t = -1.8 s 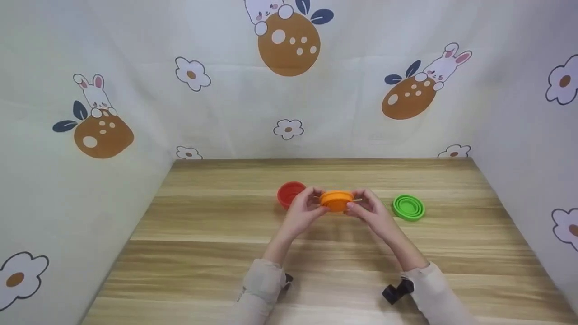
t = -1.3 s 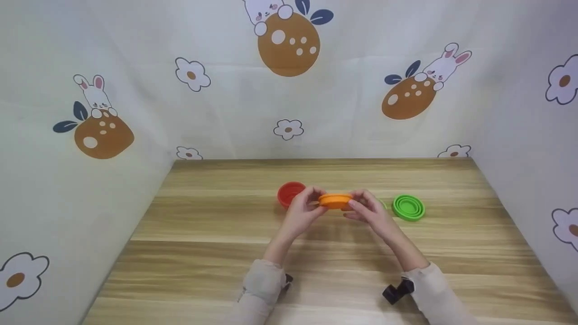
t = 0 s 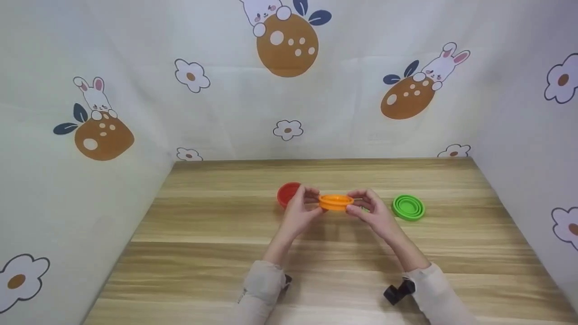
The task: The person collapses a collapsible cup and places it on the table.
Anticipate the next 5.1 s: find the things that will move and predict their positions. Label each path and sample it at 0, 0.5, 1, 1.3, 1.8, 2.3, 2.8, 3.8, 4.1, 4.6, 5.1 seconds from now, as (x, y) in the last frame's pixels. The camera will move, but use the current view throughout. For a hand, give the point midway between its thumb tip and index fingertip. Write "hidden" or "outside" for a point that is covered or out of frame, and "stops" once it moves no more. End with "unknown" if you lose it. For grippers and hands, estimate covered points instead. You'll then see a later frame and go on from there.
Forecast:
orange collapsible cup: (335, 202) (338, 202) (340, 203) (341, 205) (340, 208) (340, 213) stops
red collapsible cup: (289, 195) (289, 195) (289, 195) (289, 195) (289, 195) (289, 195) (289, 195) (289, 195) (292, 198) (292, 198) (299, 201)
left hand: (319, 202) (324, 204) (326, 206) (325, 209) (327, 213) (330, 219) (328, 216) (304, 192) (292, 190) (283, 198) (290, 198)
right hand: (345, 204) (347, 203) (348, 205) (348, 207) (346, 211) (346, 216) (347, 215) (326, 203) (316, 203) (306, 205) (308, 201)

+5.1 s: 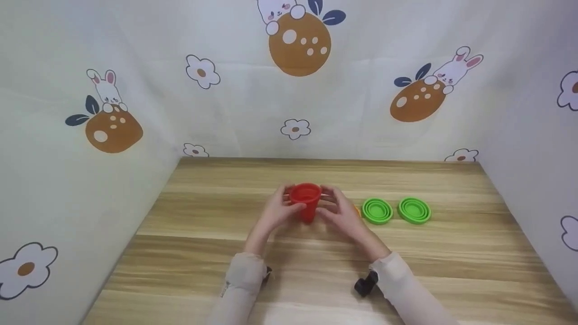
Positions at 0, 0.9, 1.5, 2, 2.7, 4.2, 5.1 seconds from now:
red collapsible cup: (306, 200) (323, 212) (330, 214) (334, 214) (336, 214) (330, 204) (335, 206)
left hand: (296, 197) (319, 205) (324, 205) (326, 204) (323, 208) (320, 200) (321, 204)
right hand: (314, 201) (329, 207) (333, 207) (336, 206) (339, 206) (337, 208) (342, 205)

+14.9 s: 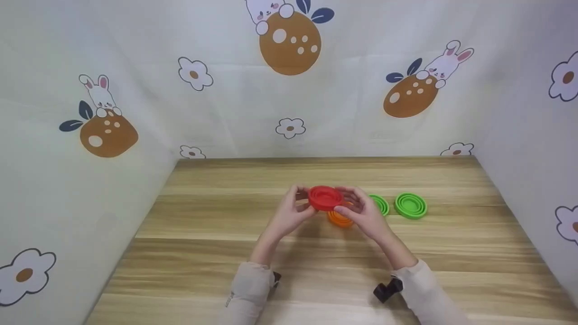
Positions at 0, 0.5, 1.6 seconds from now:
red collapsible cup: (325, 198) (316, 193) (306, 205)
left hand: (311, 201) (304, 197) (293, 212)
right hand: (333, 200) (322, 196) (311, 208)

